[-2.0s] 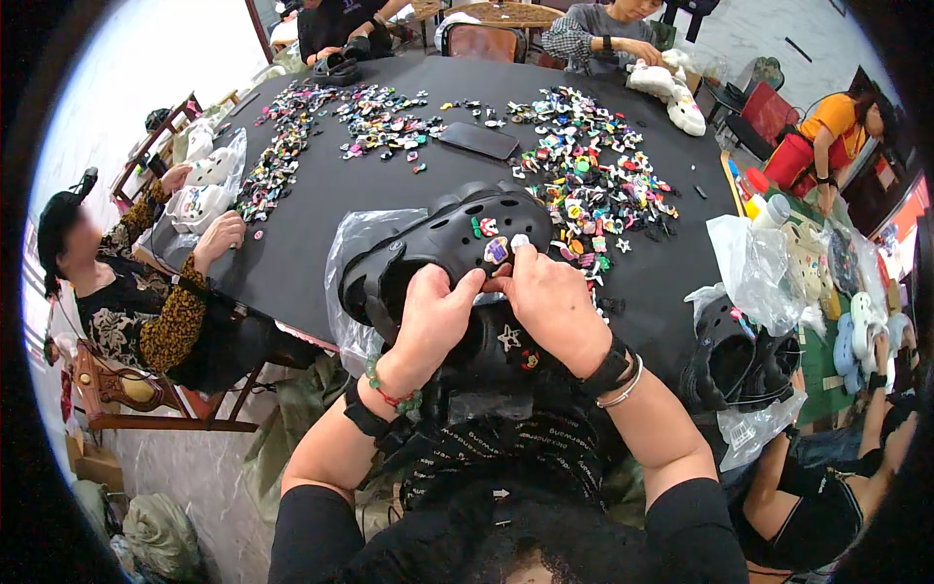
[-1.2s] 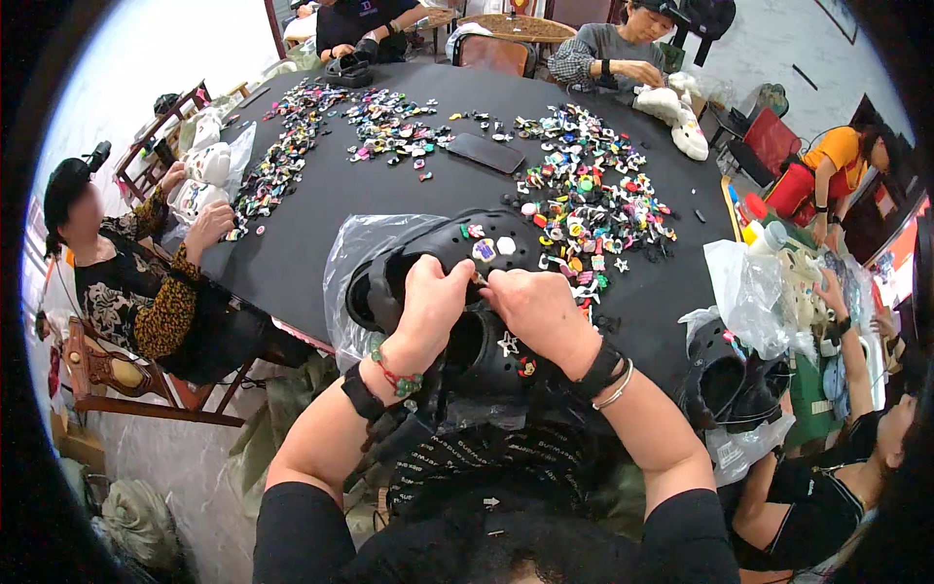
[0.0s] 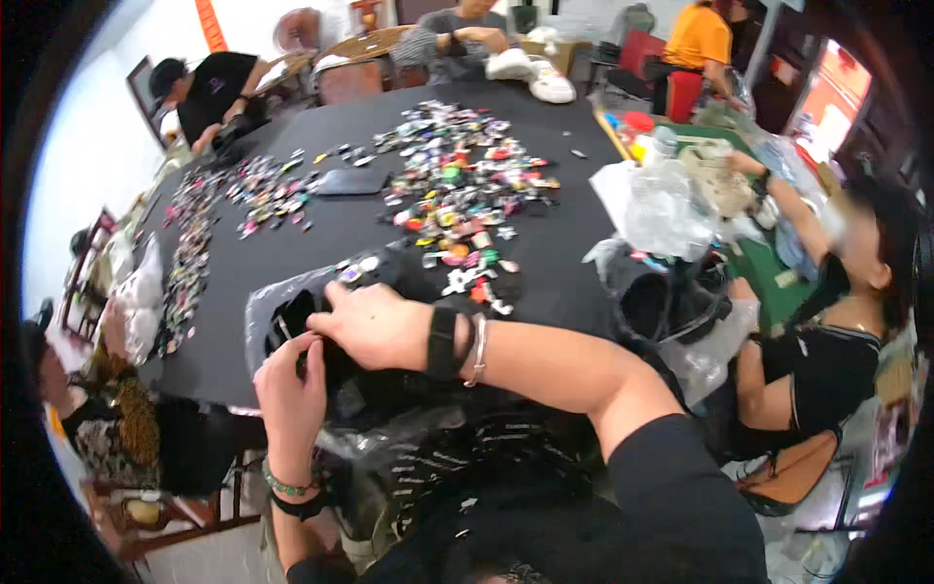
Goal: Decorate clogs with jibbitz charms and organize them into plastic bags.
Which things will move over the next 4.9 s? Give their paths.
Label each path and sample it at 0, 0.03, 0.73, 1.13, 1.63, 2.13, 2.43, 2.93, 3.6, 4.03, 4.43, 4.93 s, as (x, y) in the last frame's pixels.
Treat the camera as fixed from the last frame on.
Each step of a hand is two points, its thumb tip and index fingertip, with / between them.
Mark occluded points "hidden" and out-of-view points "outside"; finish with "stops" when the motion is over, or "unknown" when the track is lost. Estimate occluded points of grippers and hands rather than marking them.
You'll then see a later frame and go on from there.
black clog with purple and white charms: (333, 292) (329, 293) (326, 313) (316, 326) (308, 211) (608, 44) (646, 142) (633, 177) (627, 181) (636, 188) stops
black clog with star charm: (382, 372) (379, 374) (365, 367) (379, 390) (434, 318) (689, 117) (690, 188) (676, 214) (667, 210) (693, 215) stops
clear plastic bag: (314, 350) (314, 350) (329, 391) (304, 386) (321, 349) (586, 100) (644, 229) (633, 243) (637, 235) (637, 235) (637, 235) hidden
left hand: (312, 343)/(308, 340) (306, 346)/(303, 345) (270, 419)/(300, 421) (290, 442)/(292, 425) (262, 307)/(307, 261) (609, 79)/(640, 76) (636, 179)/(633, 198) (615, 212)/(593, 200) (559, 242)/(559, 226) (429, 329)/(434, 314) (321, 413)/(324, 402) (275, 519)/(272, 513)
right hand: (345, 347)/(318, 328) (343, 344)/(322, 325) (355, 337)/(342, 325) (351, 364)/(347, 355) (436, 227)/(421, 206) (728, 81)/(695, 44) (705, 152)/(698, 146) (683, 184)/(675, 173) (680, 183)/(680, 172) (566, 307)/(565, 279) (480, 396)/(476, 362) (477, 378)/(471, 355)

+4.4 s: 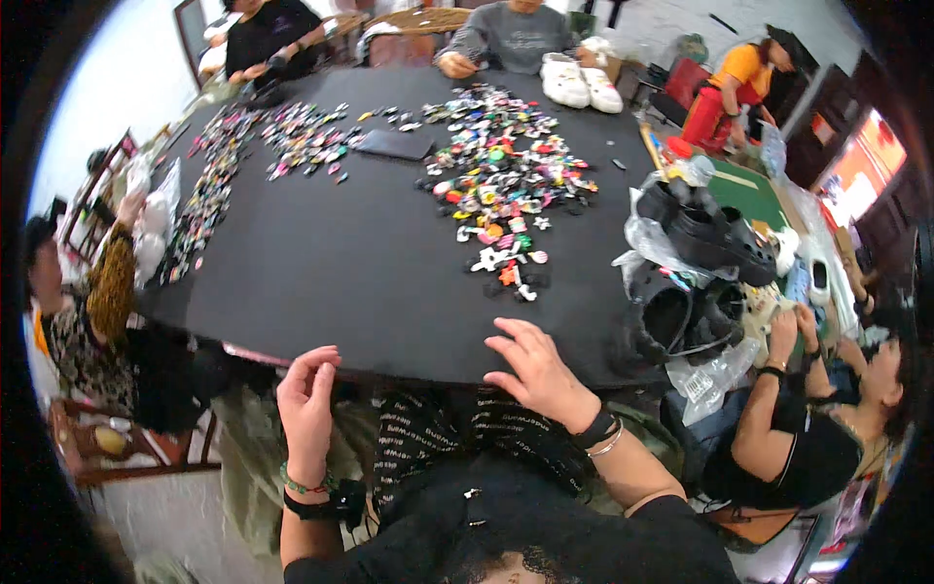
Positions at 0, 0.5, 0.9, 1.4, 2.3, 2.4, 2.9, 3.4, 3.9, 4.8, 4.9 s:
green woven sack: (270, 453) (270, 453) (264, 470) (267, 475) (251, 484) (254, 481) (265, 487) (241, 465) (267, 481) stops
clear plastic bag with barcode label: hidden hidden hidden hidden hidden hidden (335, 489) (335, 489) (325, 486) (258, 477) (252, 481)
left hand: (327, 365)/(333, 355) (247, 470)/(246, 463) (327, 478)/(316, 460) (295, 507)/(293, 519) (320, 494)/(299, 504) (322, 495)/(302, 507) (397, 473)/(402, 472) (337, 501)/(333, 505) (338, 497)/(331, 493) (268, 512)/(266, 518) (258, 512)/(256, 519)
right hand: (492, 376)/(495, 341) (491, 357)/(491, 333) (472, 350)/(472, 332) (481, 344)/(476, 328) (492, 333)/(491, 319) (494, 333)/(492, 319) (500, 330)/(499, 316) (505, 333)/(505, 318) (509, 330)/(513, 314) (484, 338)/(475, 322) (482, 338)/(474, 322)

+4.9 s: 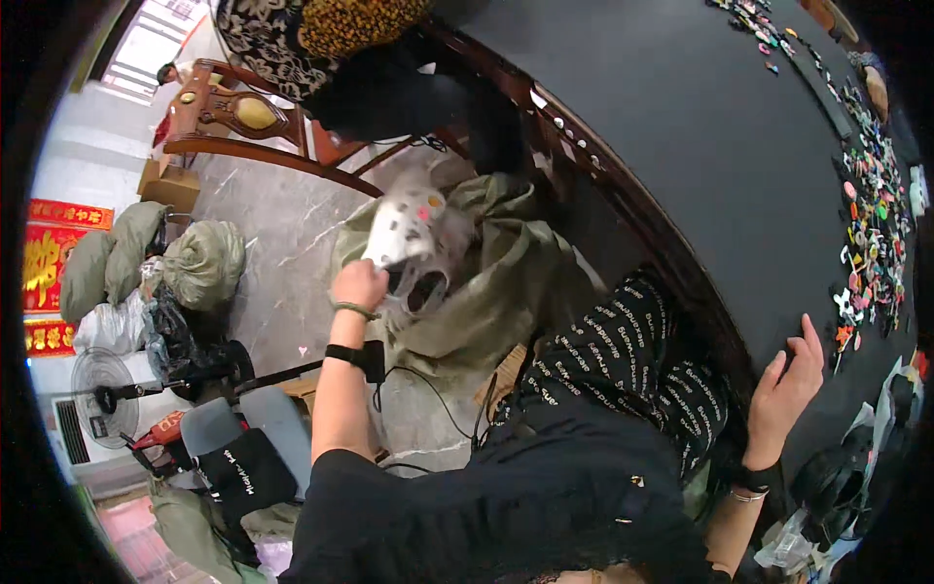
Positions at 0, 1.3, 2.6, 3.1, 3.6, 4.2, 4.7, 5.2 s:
white clog with pink flower and bone charms: (401, 238) (741, 178) (746, 181) (728, 162) (750, 180) (756, 181) (752, 182) (785, 196)
white clog with rainbow and ice cream charms: (445, 255) (805, 220) (807, 222) (789, 204) (794, 215) (787, 204) (800, 218) (820, 231)
clear plastic bag with barcode label: (416, 251) (789, 241) (779, 247) (761, 233) (766, 245) (756, 232) (762, 240) (784, 243)
left hand: (381, 271)/(371, 274) (643, 199)/(640, 208) (625, 330)/(618, 354) (600, 317)/(610, 297) (612, 304)/(602, 310) (642, 348)/(670, 313) (673, 342)/(702, 334) (737, 330)/(743, 334)
right hand: (787, 357)/(796, 338) (777, 379)/(775, 361) (654, 347)/(632, 362) (641, 339)/(618, 356) (787, 375)/(769, 384) (813, 390)/(789, 397) (757, 420)/(760, 415) (726, 415)/(747, 389)

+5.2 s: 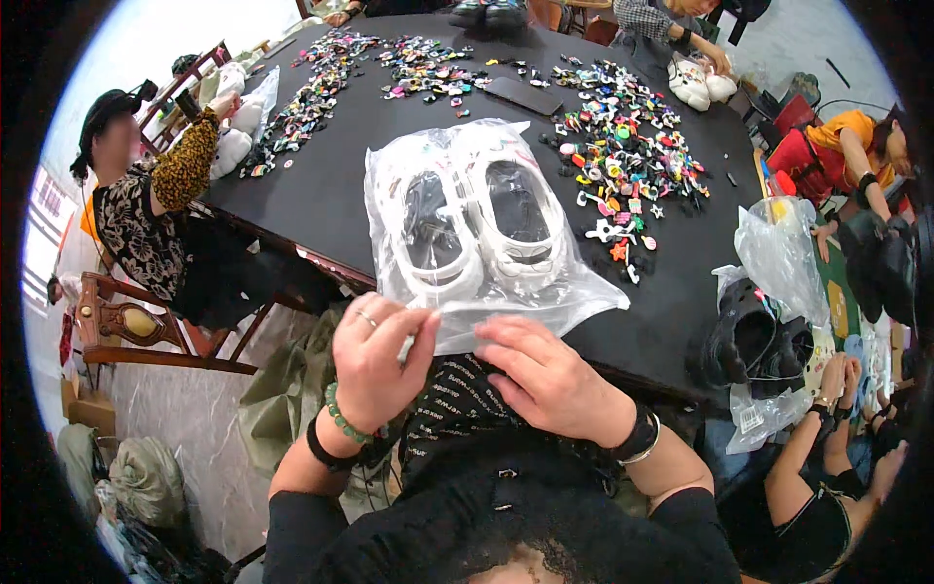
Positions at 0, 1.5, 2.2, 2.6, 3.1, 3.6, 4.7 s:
white clog with pink flower and bone charms: (423, 219) (427, 210) (427, 210) (427, 210) (427, 210) (427, 210) (437, 241)
translucent white plastic bag: (773, 280) (773, 280) (781, 253) (848, 247) (847, 247) hidden hidden
left hand: (433, 321)/(428, 320) (344, 254)/(343, 230) (336, 238)/(338, 219) (315, 243)/(314, 225) (313, 241)/(313, 225) (346, 216)/(354, 214) (355, 169)/(379, 188)
right hand: (500, 379)/(489, 351) (530, 330)/(505, 287) (775, 299)/(790, 274) (879, 279)/(875, 286) (850, 282)/(867, 282) (643, 402)/(618, 381) (495, 275)/(500, 251)

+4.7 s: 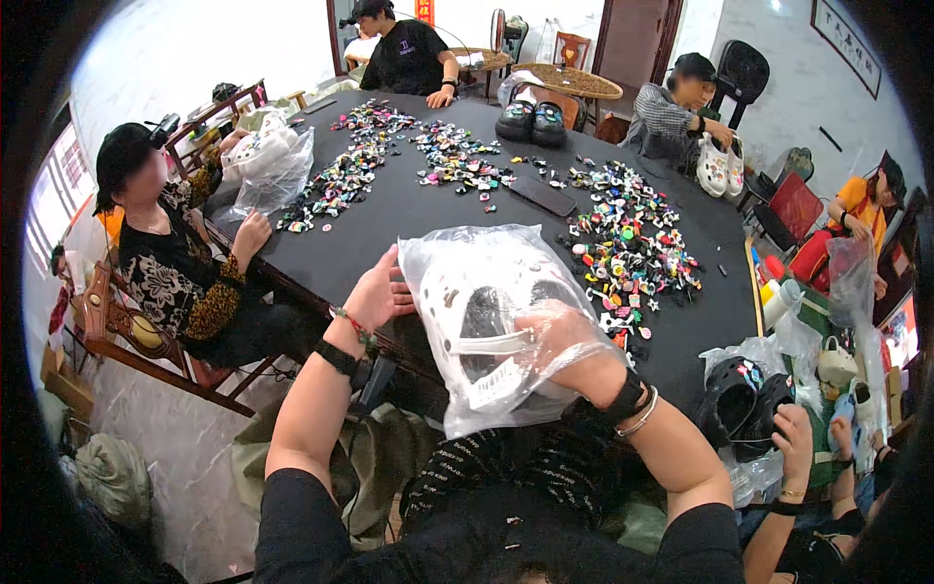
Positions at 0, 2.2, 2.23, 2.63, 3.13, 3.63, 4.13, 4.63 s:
white clog with pink flower and bone charms: (470, 324) (562, 344) (561, 346) (561, 409) (591, 421) (577, 453) (573, 435) (579, 447)
white clog with rainbow and ice cream charms: (537, 299) (641, 282) (641, 282) (620, 331) (643, 340) (624, 367) (617, 362) (622, 370)
clear plastic bag with barcode label: (496, 321) (547, 304) (547, 306) (493, 293) (517, 297) (512, 321) (498, 304) (484, 322)
left hand: (396, 248)/(412, 268) (441, 280)/(490, 291) (443, 280)/(492, 289) (433, 254)/(453, 253) (458, 273)/(467, 265) (523, 274)/(525, 240) (526, 264)/(518, 266) (524, 298)/(516, 305)
right hand: (516, 357)/(522, 337) (656, 368)/(677, 389) (656, 369)/(677, 390) (649, 415)/(672, 428) (671, 432)/(699, 442) (650, 455)/(673, 469) (648, 467)/(662, 467) (661, 467)/(673, 465)

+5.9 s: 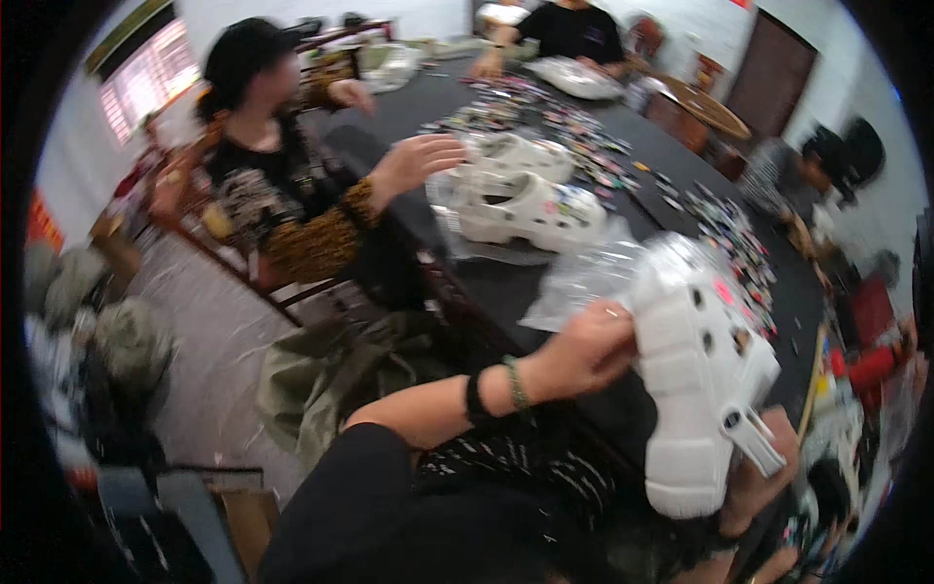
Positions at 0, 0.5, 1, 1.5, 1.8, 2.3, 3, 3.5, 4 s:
white clog with pink flower and bone charms: (693, 380) (683, 383) (660, 423) (637, 448) (622, 505) (680, 369) (591, 306) stops
white clog with rainbow and ice cream charms: (752, 365) (738, 355) (724, 345) (718, 384) (694, 417) (781, 333) (627, 368) (616, 373) (629, 374)
clear plastic bag with barcode label: (606, 285) (639, 236) (608, 267) (607, 288) (595, 295) (573, 296) (642, 281) stops
left hand: (633, 353)/(637, 334) (453, 128)/(453, 115) (415, 125)/(413, 110) (561, 310)/(582, 315) (544, 281)/(563, 294) (557, 326)/(556, 306) (545, 263)/(558, 261) (543, 226)/(548, 234) (573, 351)/(586, 300)
right hand: (752, 441)/(756, 453) (756, 451)/(756, 468) (750, 474)/(756, 484) (714, 471)/(727, 494) (732, 498)/(749, 520) (757, 402)/(766, 413) (514, 370)/(548, 315) (533, 369)/(559, 312) (669, 409)/(693, 377)

